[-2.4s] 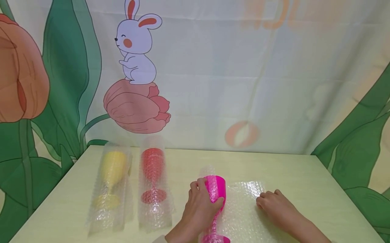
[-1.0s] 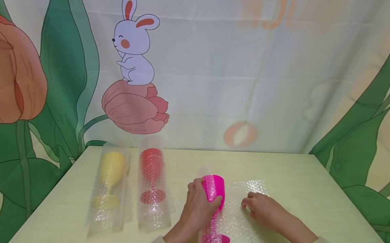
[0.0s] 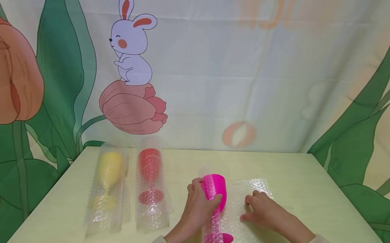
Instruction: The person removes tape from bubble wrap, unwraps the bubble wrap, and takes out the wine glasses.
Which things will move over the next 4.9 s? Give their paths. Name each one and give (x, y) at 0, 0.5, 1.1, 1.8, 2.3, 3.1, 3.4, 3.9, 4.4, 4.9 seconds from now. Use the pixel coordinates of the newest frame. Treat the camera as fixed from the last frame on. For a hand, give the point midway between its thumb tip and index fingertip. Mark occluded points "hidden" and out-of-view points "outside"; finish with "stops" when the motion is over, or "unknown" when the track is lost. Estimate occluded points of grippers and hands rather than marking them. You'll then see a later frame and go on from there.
magenta plastic wine glass: (216, 200) (216, 200) (213, 199) (213, 199) (210, 199) (201, 199) (200, 199) (200, 198) (198, 197) (196, 197)
clear bubble wrap sheet: (237, 212) (236, 212) (235, 215) (234, 217) (232, 215) stops
left hand: (206, 180) (205, 181) (203, 181) (210, 181) (209, 188) (200, 187) (198, 188) (198, 186) (197, 186) (194, 185)
right hand: (234, 203) (233, 202) (221, 198) (218, 196) (220, 198) (225, 211) (227, 209) (230, 209) (237, 216) (237, 218)

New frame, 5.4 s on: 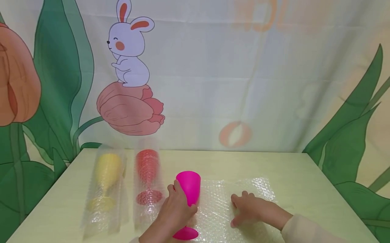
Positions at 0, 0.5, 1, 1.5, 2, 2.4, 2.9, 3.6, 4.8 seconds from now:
clear bubble wrap sheet: (227, 213) (226, 212) (226, 213) (226, 213) (226, 213) (226, 213) (230, 213) (235, 213) (235, 212)
left hand: (182, 185) (182, 182) (179, 183) (177, 181) (176, 181) (176, 182) (179, 182) (182, 182) (184, 177)

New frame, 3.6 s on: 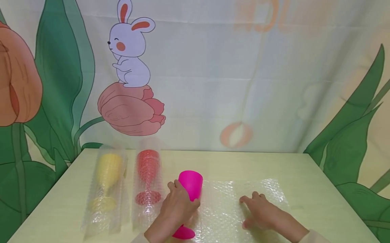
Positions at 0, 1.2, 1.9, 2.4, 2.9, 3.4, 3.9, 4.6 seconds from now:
magenta plastic wine glass: (190, 194) (190, 190) (190, 176) (191, 167) (191, 162) (193, 158) (192, 154) (191, 150)
left hand: (183, 182) (184, 177) (184, 166) (186, 159) (185, 152) (188, 150) (187, 147) (187, 144)

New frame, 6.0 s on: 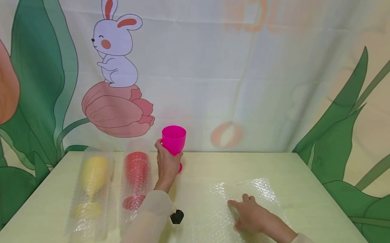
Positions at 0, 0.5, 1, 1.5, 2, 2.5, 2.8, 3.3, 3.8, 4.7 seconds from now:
left hand: (171, 143) (171, 143) (171, 142) (170, 144) (168, 149) (170, 153) (175, 158) (179, 171) (171, 180) (147, 180)

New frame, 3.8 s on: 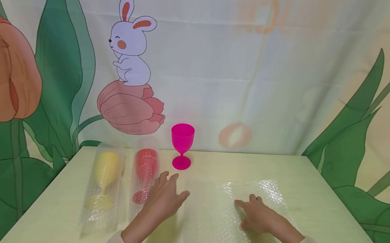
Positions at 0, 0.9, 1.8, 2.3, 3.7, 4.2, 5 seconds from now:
red wine glass in bubble wrap: (146, 181) (146, 181) (146, 181) (146, 180) (148, 182) (149, 183) (150, 197)
left hand: (180, 177) (157, 176) (148, 173) (147, 171) (152, 171) (147, 171) (149, 183)

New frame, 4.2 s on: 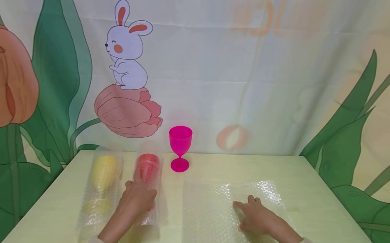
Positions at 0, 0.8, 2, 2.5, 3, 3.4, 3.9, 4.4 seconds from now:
red wine glass in bubble wrap: (147, 186) (148, 200) (171, 206) (170, 204) (190, 203) (197, 211) (200, 214) (203, 212)
left hand: (145, 174) (147, 186) (166, 196) (165, 194) (181, 191) (189, 199) (192, 201) (195, 201)

